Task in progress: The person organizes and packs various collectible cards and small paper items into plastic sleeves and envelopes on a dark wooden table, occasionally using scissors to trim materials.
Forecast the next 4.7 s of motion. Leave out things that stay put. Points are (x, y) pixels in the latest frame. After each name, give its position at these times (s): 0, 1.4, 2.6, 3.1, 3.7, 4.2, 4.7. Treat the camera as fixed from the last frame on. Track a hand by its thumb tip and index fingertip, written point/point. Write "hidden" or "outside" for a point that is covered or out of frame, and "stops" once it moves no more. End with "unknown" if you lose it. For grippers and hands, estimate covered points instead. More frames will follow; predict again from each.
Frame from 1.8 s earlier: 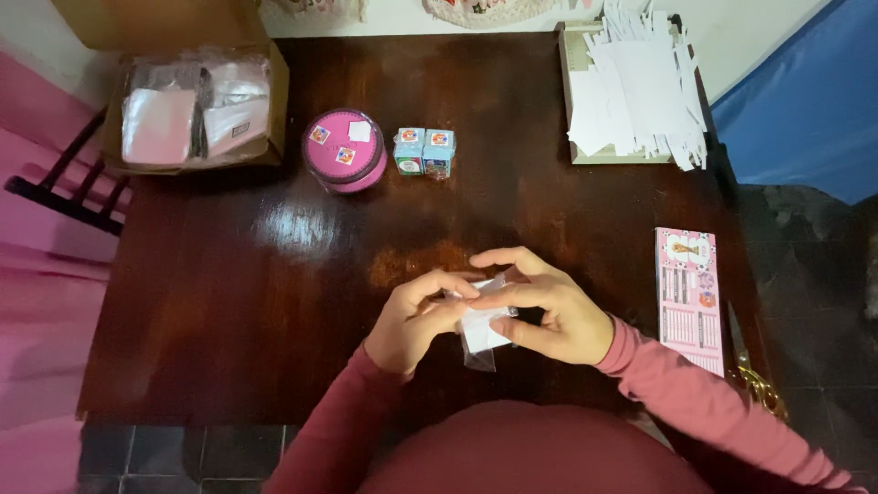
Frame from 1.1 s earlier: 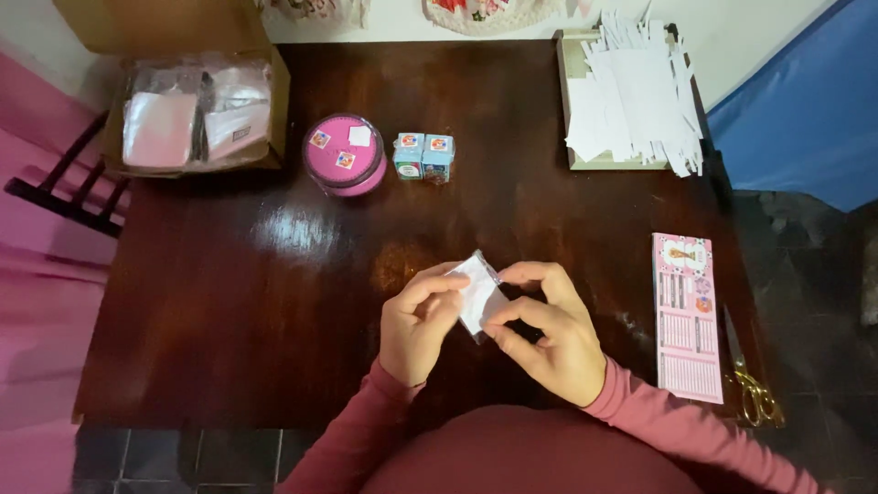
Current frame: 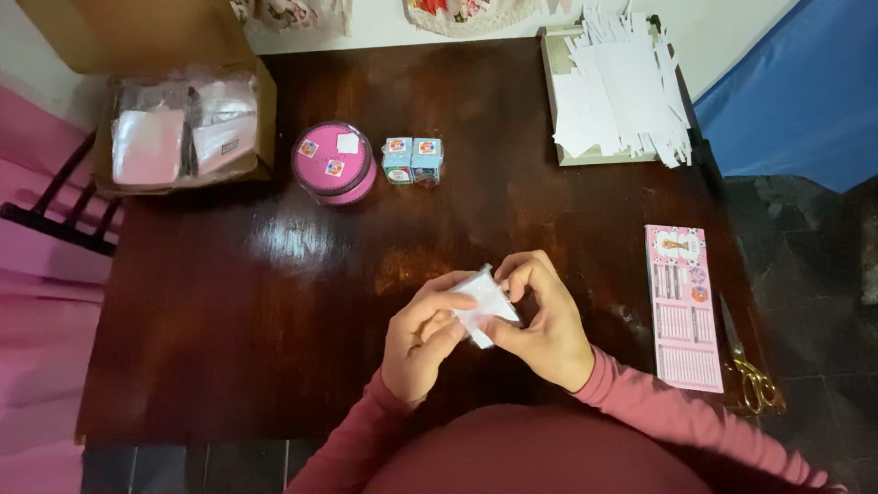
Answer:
white paper packet in clear plastic sleeve: (483, 305) (461, 297) (465, 292) (470, 295) (474, 303) (476, 301) (460, 302)
left hand: (464, 336)/(471, 305) (463, 327)/(433, 273) (457, 311)/(442, 275) (463, 328)/(455, 272) (433, 305)/(459, 280) (473, 334)/(465, 277) (462, 329)/(453, 276)
right hand: (487, 320)/(517, 297) (474, 303)/(483, 274) (475, 316)/(485, 279) (480, 316)/(496, 285) (489, 321)/(501, 286) (482, 316)/(496, 288) (478, 314)/(481, 288)

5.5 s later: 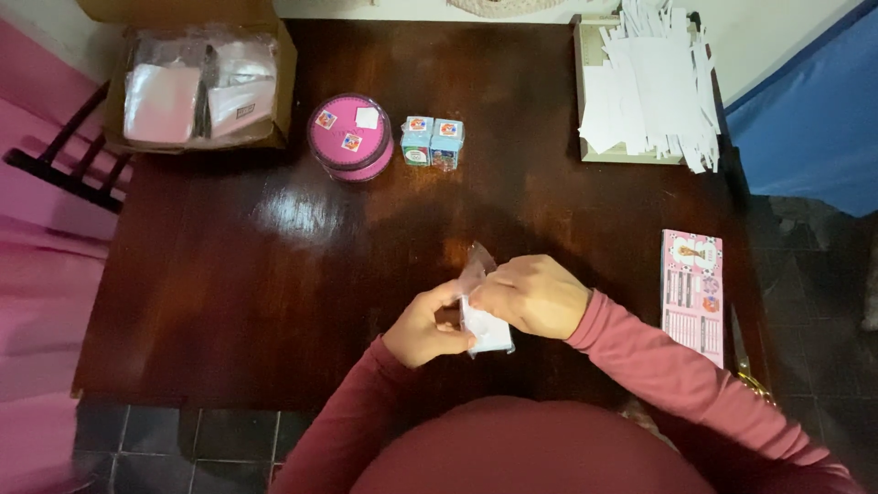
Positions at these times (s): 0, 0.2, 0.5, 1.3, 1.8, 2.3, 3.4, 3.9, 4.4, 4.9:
white paper packet in clear plastic sleeve: (484, 320) (484, 322) (488, 326) (488, 315) (489, 316) (492, 321) (501, 342) (486, 336) (486, 321) (484, 306)
left hand: (469, 339)/(482, 288) (469, 343)/(484, 294) (471, 344)/(486, 297) (474, 344)/(490, 290) (480, 336)/(492, 288) (477, 329)/(490, 287) (482, 358)/(482, 268) (477, 339)/(472, 268) (474, 332)/(476, 298) (470, 318)/(468, 306)
right hand: (486, 308)/(477, 302) (491, 314)/(481, 306) (482, 318)/(479, 308) (499, 338)/(483, 325) (504, 367)/(489, 331) (500, 316)/(513, 262) (505, 292)/(492, 284) (500, 332)/(486, 313) (504, 344)/(483, 326) (497, 345)/(490, 312)

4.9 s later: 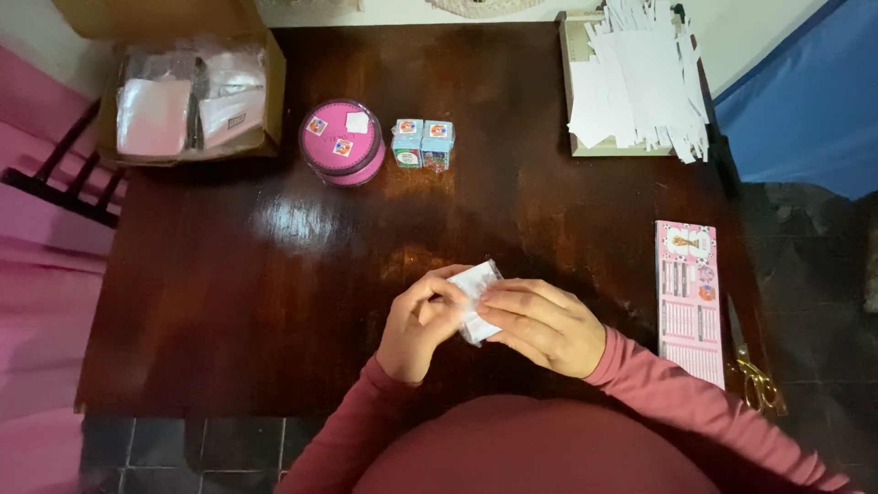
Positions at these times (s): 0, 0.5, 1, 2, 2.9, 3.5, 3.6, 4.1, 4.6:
white paper packet in clear plastic sleeve: (476, 301) (490, 287) (466, 281) stops
gold-handled scissors: (744, 364) (744, 364) (741, 355) (458, 252) (449, 265) (463, 266) stops
small colorful square sticker: (342, 147) (342, 147) (342, 147) (342, 147) (342, 147) (342, 147) (344, 150) (401, 201) (494, 285)
left hand: (465, 314)/(462, 302) (481, 302)/(472, 271) (457, 285)/(454, 262) (451, 281)/(416, 238) (442, 281)/(388, 238) (347, 156)/(339, 147) (354, 162)/(343, 149) (403, 214)/(402, 217) (484, 287)/(487, 283)
right hand: (491, 340)/(482, 307) (519, 323)/(514, 298) (732, 361)/(756, 348) (470, 269)/(465, 251) (460, 282)/(453, 253) (523, 300)/(523, 274) (530, 304)/(529, 278) (509, 294)/(506, 269) (500, 293)/(502, 287)

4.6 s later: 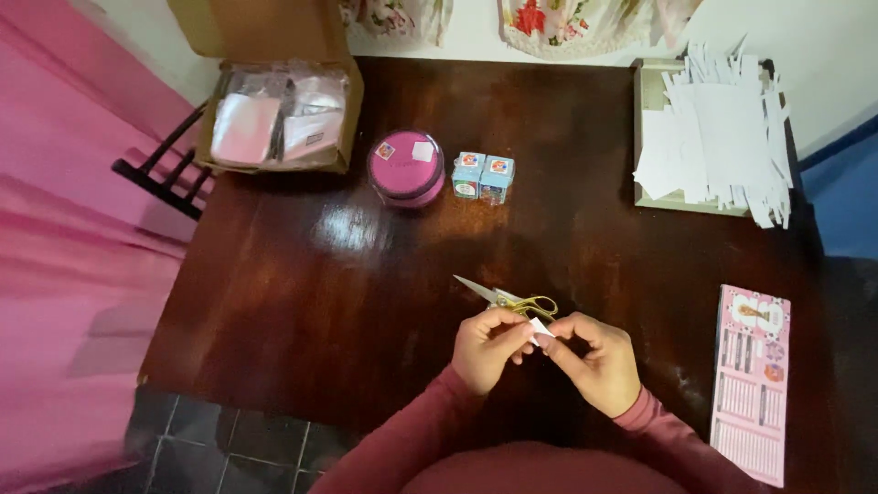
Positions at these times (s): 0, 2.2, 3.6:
small colorful square sticker: (540, 331) hidden (665, 380)
left hand: (528, 328)/(531, 325) (618, 333)/(618, 327) (638, 377)/(636, 372)
right hand: (544, 338)/(547, 332) (612, 306)/(609, 301) (661, 373)/(659, 369)

